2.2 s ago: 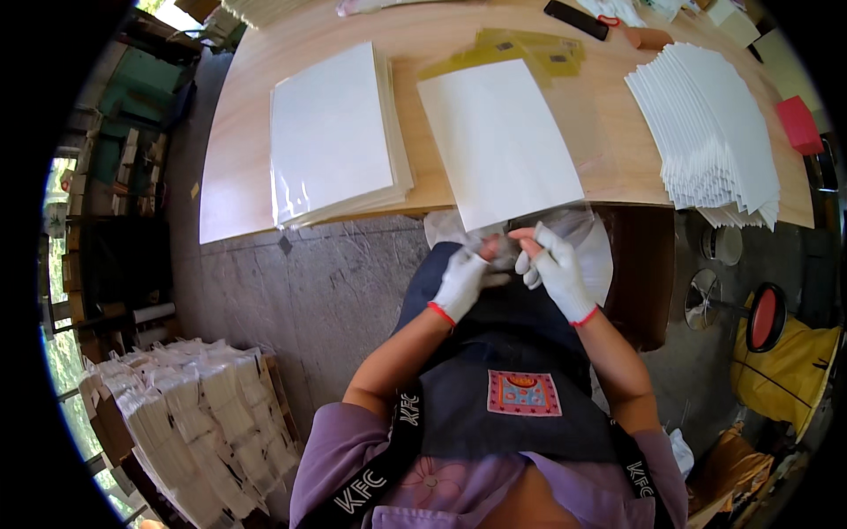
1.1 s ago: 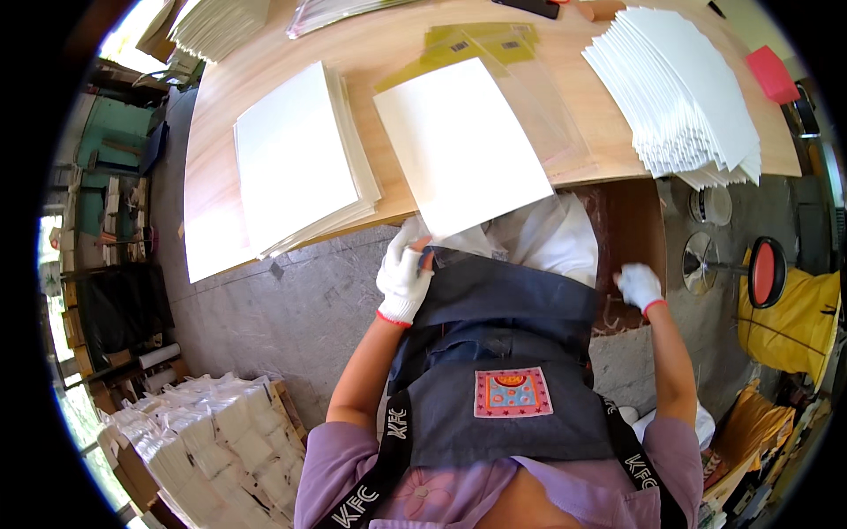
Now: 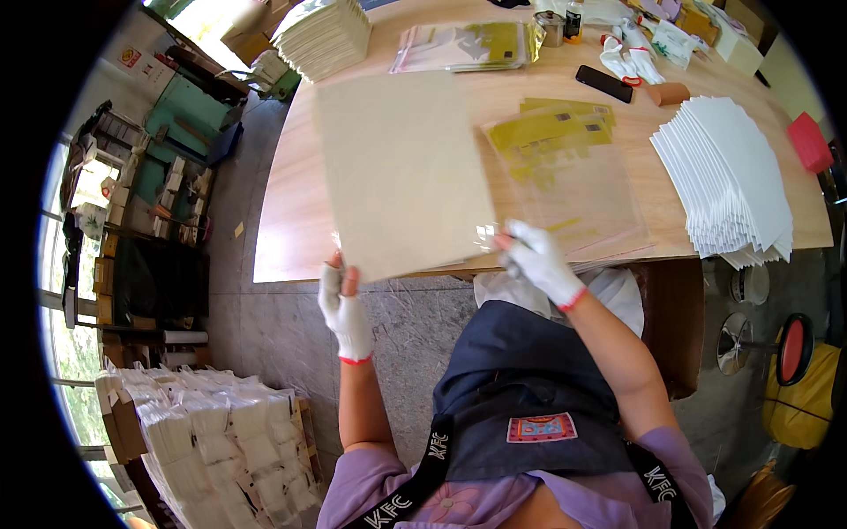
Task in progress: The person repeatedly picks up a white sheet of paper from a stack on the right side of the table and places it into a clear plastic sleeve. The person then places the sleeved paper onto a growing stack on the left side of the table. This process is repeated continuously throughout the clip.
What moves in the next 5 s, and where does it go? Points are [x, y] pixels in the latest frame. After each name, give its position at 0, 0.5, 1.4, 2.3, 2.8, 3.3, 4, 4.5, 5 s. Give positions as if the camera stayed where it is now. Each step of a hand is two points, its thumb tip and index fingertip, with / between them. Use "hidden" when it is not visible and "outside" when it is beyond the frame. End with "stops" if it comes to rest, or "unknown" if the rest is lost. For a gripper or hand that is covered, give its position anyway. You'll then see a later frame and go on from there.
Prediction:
white sheet in clear plastic sleeve: [404, 175] [392, 195] stops
white paper sheet: hidden [749, 165] [744, 213] [639, 266] [638, 269] [561, 242] [548, 214] stops
clear plastic sleeve with yellow header: hidden [583, 171] [572, 170] [571, 180] [569, 190] [557, 234] [548, 216] stops
left hand: [355, 268]/[350, 249] [330, 277]/[305, 263] [552, 219]/[553, 202] [549, 206]/[566, 196] [566, 231]/[544, 198] [563, 316]/[562, 306] [515, 300]/[521, 303] [501, 300]/[508, 307] [500, 301]/[508, 292]
right hand: [501, 240]/[504, 250] [664, 242]/[658, 239] [759, 279]/[759, 265] [667, 331]/[666, 309] [663, 335]/[655, 320] [593, 314]/[582, 308] [526, 308]/[531, 303] [689, 308]/[680, 308] [607, 296]/[616, 281]

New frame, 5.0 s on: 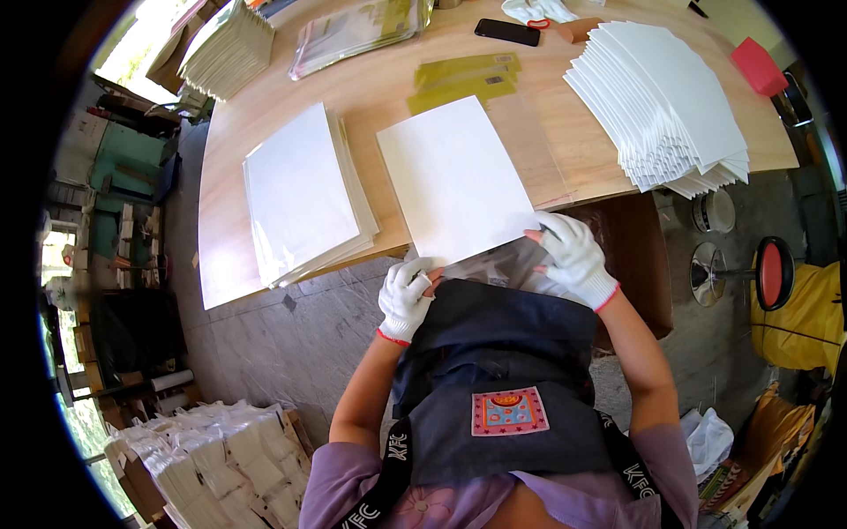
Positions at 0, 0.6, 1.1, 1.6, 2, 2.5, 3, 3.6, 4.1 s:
white paper sheet: [457, 180] [452, 165] [291, 176] [300, 196] stops
clear plastic sleeve with yellow header: [457, 183] [452, 165] [291, 176] [300, 196] stops
white paper sheet: hidden hidden [672, 94] [672, 94] [684, 100] [681, 99] [637, 180] [545, 243] [532, 246]
clear plastic sleeve with yellow header: hidden hidden [433, 174] [433, 174] [433, 174] [435, 150] [437, 148] [435, 154] [450, 151]
left hand: [429, 277]/[433, 266] [409, 226]/[410, 210] [246, 259]/[245, 245] [260, 282]/[248, 266] [445, 265]/[446, 227] [460, 220]/[459, 190] [433, 211]/[441, 197] [426, 209]/[440, 199] [476, 222]/[444, 204]
right hand: [540, 251]/[546, 234] [496, 258]/[494, 240] [484, 240]/[480, 215] [554, 213]/[555, 190] [714, 167]/[705, 175] [718, 166]/[711, 164] [706, 242]/[698, 220] [611, 289]/[602, 270] [592, 309]/[581, 291]

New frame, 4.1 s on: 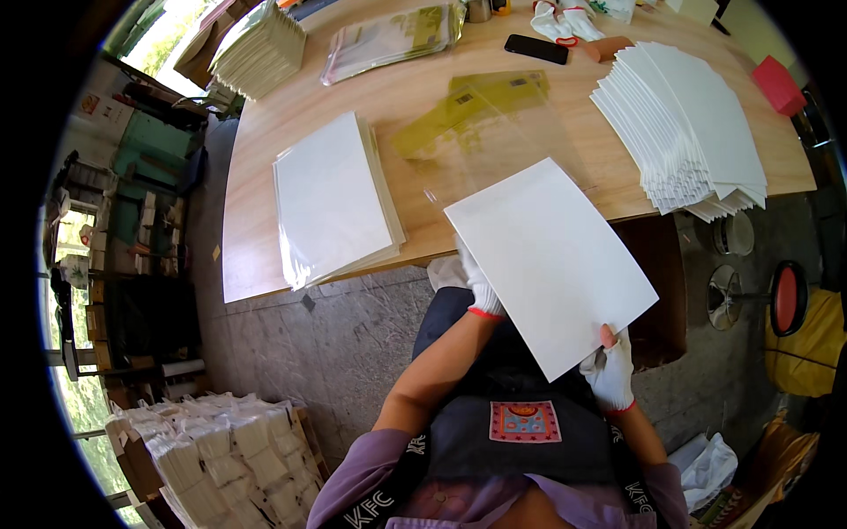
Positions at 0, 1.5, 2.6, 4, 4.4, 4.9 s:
white paper sheet: [552, 263] [492, 201] [388, 172] [327, 194] stops
clear plastic sleeve with yellow header: [476, 165] [492, 203] [388, 172] [327, 194] stops
white paper sheet: hidden [700, 116] [700, 116] [706, 143] [711, 139] [558, 276]
clear plastic sleeve with yellow header: hidden hidden [506, 146] [477, 136] stops
left hand: [498, 236]/[469, 217] [455, 293]/[459, 295] [342, 273]/[328, 252] [493, 216]/[495, 191] [472, 213]/[477, 190] [454, 216]/[462, 202]
right hand: [607, 328]/[597, 309] [651, 280]/[648, 280] [487, 235]/[486, 240] [727, 229]/[732, 231] [749, 199]/[743, 192] [636, 284]/[625, 272]

